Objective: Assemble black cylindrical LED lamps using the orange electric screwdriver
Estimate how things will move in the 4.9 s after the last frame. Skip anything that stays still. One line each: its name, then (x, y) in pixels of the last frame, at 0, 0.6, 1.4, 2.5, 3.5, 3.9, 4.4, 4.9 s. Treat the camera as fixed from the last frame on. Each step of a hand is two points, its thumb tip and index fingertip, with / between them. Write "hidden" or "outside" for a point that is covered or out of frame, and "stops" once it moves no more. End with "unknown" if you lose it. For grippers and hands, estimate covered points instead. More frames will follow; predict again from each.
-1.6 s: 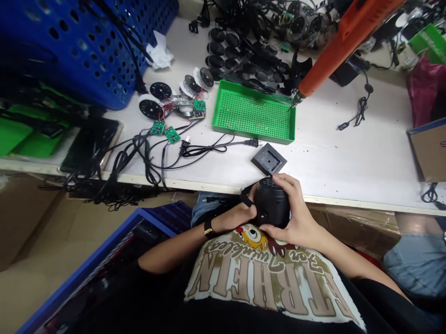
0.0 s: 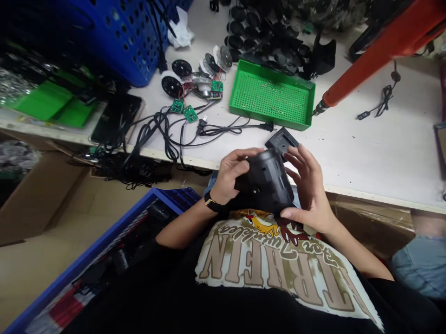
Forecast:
orange electric screwdriver: (380, 51) (380, 51) (380, 51) hidden (365, 123) (389, 98) (417, 112) outside
black LED lamp body with wiring: (267, 186) (263, 152) (258, 149) (244, 143) (260, 144) (267, 156) (271, 154) (273, 159)
black half-shell lamp cover with bracket: (270, 181) (265, 147) (258, 144) (244, 139) (260, 140) (268, 153) (273, 151) (275, 156)
left hand: (248, 162)/(254, 155) (246, 152)/(244, 130) (253, 138)/(257, 137) (240, 130)/(251, 134) (262, 130)/(267, 129) (264, 151)/(267, 142) (277, 145)/(278, 137) (281, 150)/(278, 144)
right hand: (278, 215)/(299, 148) (266, 184)/(283, 134) (261, 178)/(290, 121) unknown

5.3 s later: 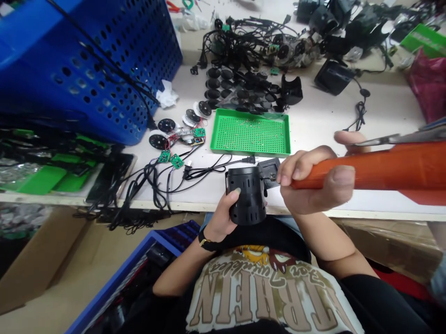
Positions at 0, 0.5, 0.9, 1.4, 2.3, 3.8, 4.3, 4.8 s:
orange electric screwdriver: (380, 173) (381, 176) (386, 109) (330, 55) stops
black LED lamp body with wiring: (245, 198) (248, 196) (242, 196) (255, 204) (257, 257) (264, 242) (263, 213) (271, 177)
black half-shell lamp cover with bracket: (246, 195) (250, 192) (243, 193) (257, 198) (252, 257) (267, 254) (270, 202) (315, 164)
left hand: (239, 187)/(256, 180) (247, 189)/(246, 175) (229, 187)/(252, 185) (262, 225)/(256, 189) (256, 269)/(264, 229) (243, 268)/(260, 222) (267, 235)/(276, 206) (281, 193)/(280, 164)
right hand: (338, 168)/(329, 136) (297, 174)/(291, 149) (312, 125)/(330, 94) (260, 207)/(255, 183) (262, 263)/(254, 238) (261, 268)/(275, 204) (262, 223)/(274, 167) (292, 180)/(333, 124)

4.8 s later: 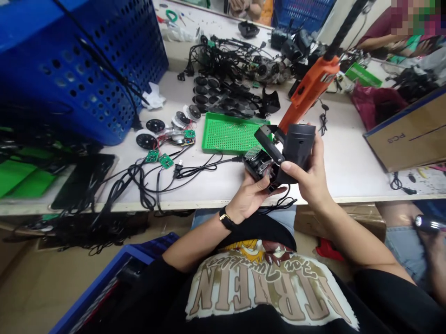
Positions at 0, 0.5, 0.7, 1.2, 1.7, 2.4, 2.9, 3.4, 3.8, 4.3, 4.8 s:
black LED lamp body with wiring: (262, 167) (249, 172) (248, 174) (241, 181) (240, 182) (250, 187) (247, 189) (245, 185) (244, 182) stops
black half-shell lamp cover with bracket: (296, 150) (316, 166) (318, 168) (306, 159) stops
left hand: (272, 177)/(267, 158) (251, 180)/(251, 164) (250, 182)/(249, 162) (219, 168)/(246, 163) (219, 167)/(241, 164) (232, 191)/(236, 168) (224, 187)/(250, 174) (227, 169)/(250, 169) (226, 167)/(247, 167) (219, 168)/(247, 169) (222, 168)/(246, 169)
right hand: (279, 166)/(306, 124) (306, 170)/(329, 150) (309, 174)/(329, 152) (300, 164)/(319, 146) (270, 189)/(272, 170) (257, 186)/(262, 181) (251, 191)/(266, 183) (254, 183)/(261, 174) (260, 179)/(262, 174) (262, 179)/(263, 174) (260, 182)/(261, 176)

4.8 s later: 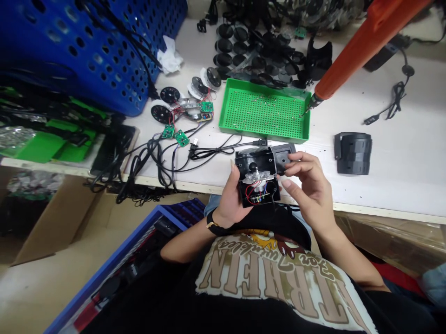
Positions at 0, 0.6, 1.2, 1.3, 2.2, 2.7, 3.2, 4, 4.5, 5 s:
left hand: (236, 156)/(266, 159) (246, 164)/(267, 160) (241, 164)/(269, 160) (243, 163)/(269, 159) (256, 165)/(270, 165) (262, 177)/(264, 157) (258, 171)/(260, 163) (252, 159)/(270, 156) unknown
right hand: (282, 181)/(285, 174) (277, 181)/(275, 186) (276, 180)/(277, 187) (277, 179)/(277, 186) (288, 165)/(285, 161) (274, 172)/(262, 162) (274, 178)/(280, 151) (279, 177)/(274, 185) (277, 176)/(268, 183) (283, 173)/(269, 178)

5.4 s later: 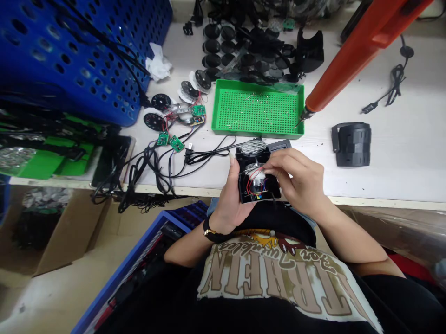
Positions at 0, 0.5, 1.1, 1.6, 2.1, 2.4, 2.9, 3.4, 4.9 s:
black LED lamp body with wiring: (256, 173) (257, 173) (256, 172) (254, 172) (255, 173) (257, 176) (252, 175) (255, 175) (243, 166)
left hand: (235, 154)/(262, 154) (235, 155)/(264, 163) (233, 156)/(260, 164) (232, 156)/(261, 164) (239, 153)/(260, 164) (253, 174)/(258, 163) (255, 178)/(252, 170) (259, 173)/(255, 170) (224, 148)/(242, 150)
right hand: (271, 166)/(263, 173) (264, 160)/(264, 167) (263, 160)/(260, 168) (261, 161)/(258, 168) (263, 168)/(259, 175) (274, 170)/(263, 150) (259, 179)/(254, 159) (263, 173)/(253, 163) (262, 205)/(269, 185)

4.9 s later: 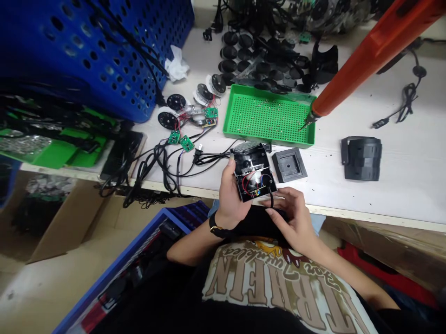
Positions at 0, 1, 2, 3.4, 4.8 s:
black LED lamp body with wiring: (254, 172) (252, 171) (250, 175) (273, 192) (265, 178)
black half-shell lamp cover with bracket: (362, 158) (362, 158) (362, 158) (362, 158) (270, 172)
left hand: (237, 152)/(254, 155) (228, 152)/(256, 150) (227, 158)/(252, 156) (251, 170)/(273, 170) unknown
right hand: (269, 212)/(277, 192) (277, 203)/(274, 194) (289, 185)/(305, 161) (306, 172)/(319, 146) (264, 209)/(287, 166)

